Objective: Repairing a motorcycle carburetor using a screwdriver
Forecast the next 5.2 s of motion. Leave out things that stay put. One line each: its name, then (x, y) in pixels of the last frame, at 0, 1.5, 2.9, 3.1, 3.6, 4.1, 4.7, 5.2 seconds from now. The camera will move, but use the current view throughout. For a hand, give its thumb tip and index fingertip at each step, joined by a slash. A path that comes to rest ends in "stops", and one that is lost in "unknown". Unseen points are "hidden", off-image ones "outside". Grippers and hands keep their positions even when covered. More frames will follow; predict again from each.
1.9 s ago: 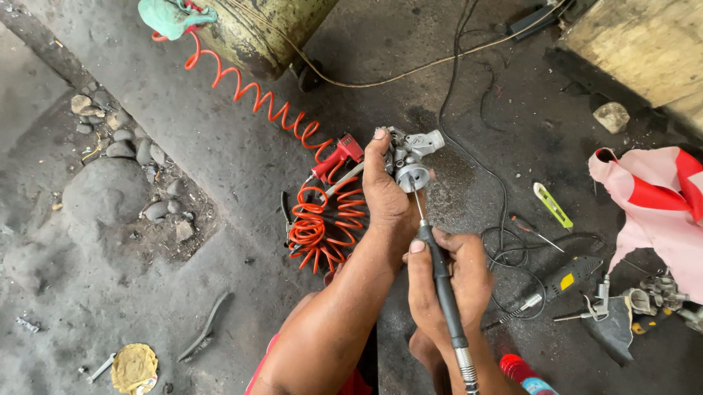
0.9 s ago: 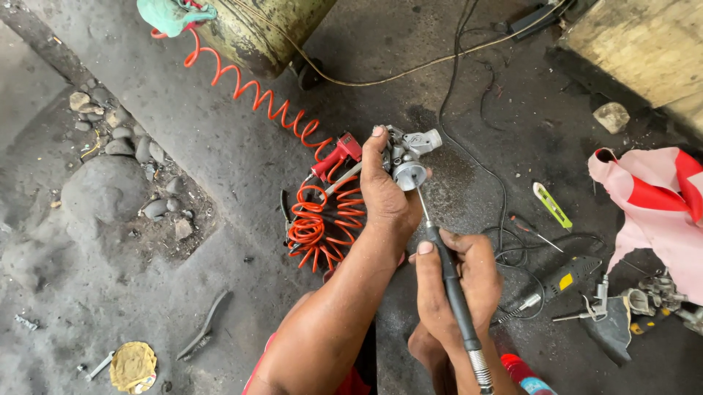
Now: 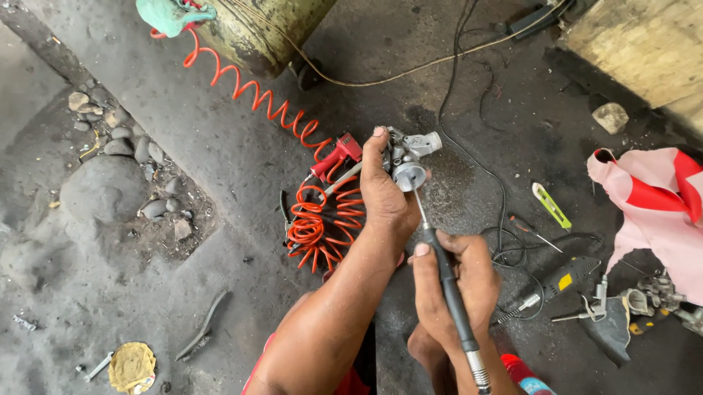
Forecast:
dark gray flexible-shaft rotary tool handpiece: (450, 286) (457, 287) (450, 288) (451, 288) (446, 290) (447, 288) (503, 289) (471, 288)
right hand: (425, 248)/(439, 240) (431, 247)/(447, 239) (424, 252)/(440, 244) (424, 251)/(441, 243) (421, 254)/(437, 246) (423, 252)/(438, 244) (487, 248)/(501, 242) (445, 245)/(464, 238)

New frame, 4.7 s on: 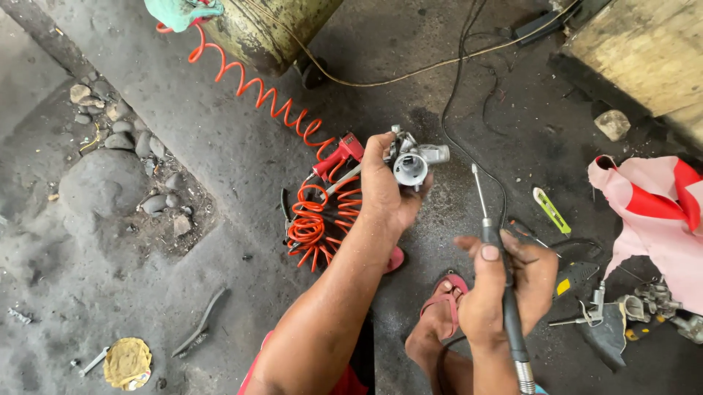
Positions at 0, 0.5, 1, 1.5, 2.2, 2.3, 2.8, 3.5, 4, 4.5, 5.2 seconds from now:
dark gray flexible-shaft rotary tool handpiece: (506, 292) (474, 291) (455, 285) (457, 284) (463, 287) (462, 287) (458, 288) (452, 289) stops
right hand: (492, 251)/(506, 245) (450, 247)/(469, 241) (432, 247)/(448, 238) (433, 247)/(446, 241) (436, 247)/(448, 240) (435, 247)/(447, 241) (433, 250)/(446, 243) (425, 252)/(441, 244) (430, 249)/(444, 242) (427, 249)/(443, 241) (426, 254)/(442, 248)

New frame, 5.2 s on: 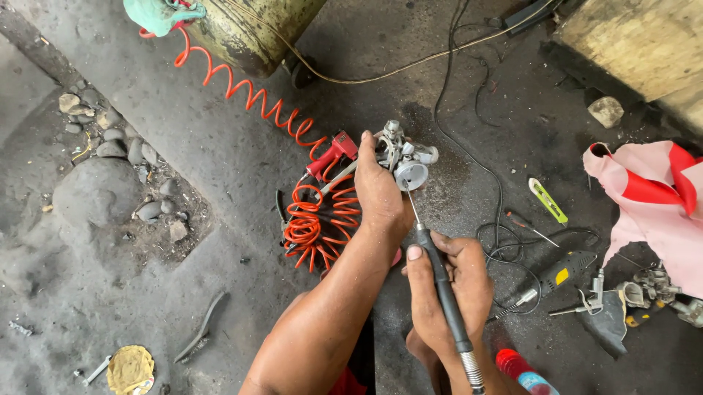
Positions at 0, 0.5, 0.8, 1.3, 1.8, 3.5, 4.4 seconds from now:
dark gray flexible-shaft rotary tool handpiece: (444, 287) (442, 288) (453, 292) (490, 289) (468, 296) hidden (447, 308)
left hand: (365, 136)/(389, 135) (364, 135)/(394, 133) (368, 133)/(395, 140) (375, 135)/(393, 140) (384, 136)/(395, 141) (613, 249)/(646, 260) (361, 148)/(396, 149)
right hand: (416, 253)/(432, 246) (414, 253)/(430, 244) (425, 257)/(443, 246) (465, 245)/(481, 243) (442, 255)/(460, 248) (537, 291)/(529, 282) (422, 268)/(439, 258)

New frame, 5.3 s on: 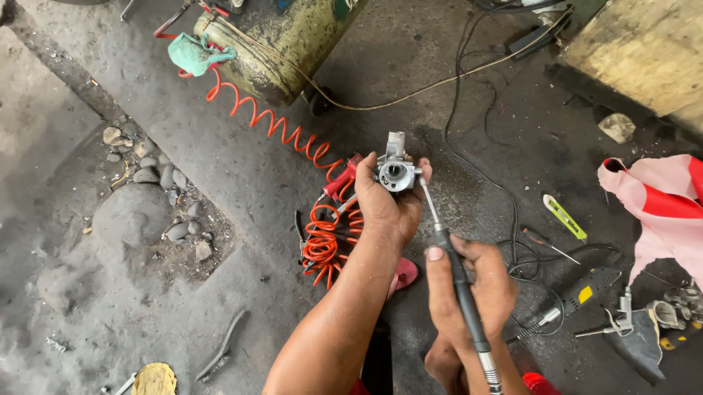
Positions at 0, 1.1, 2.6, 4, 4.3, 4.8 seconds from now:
dark gray flexible-shaft rotary tool handpiece: (462, 289) (482, 286) (453, 290) (496, 288) (501, 286) (457, 296)
left hand: (374, 155)/(397, 156) (362, 133)/(385, 148) (387, 154)/(391, 163) (377, 154)/(386, 162) (373, 152)/(383, 160) (385, 154)/(398, 159)
right hand: (437, 251)/(456, 244) (458, 248)/(477, 244) (427, 258)/(442, 247) (469, 249)/(481, 246) (478, 248)/(499, 247) (433, 257)/(446, 254)

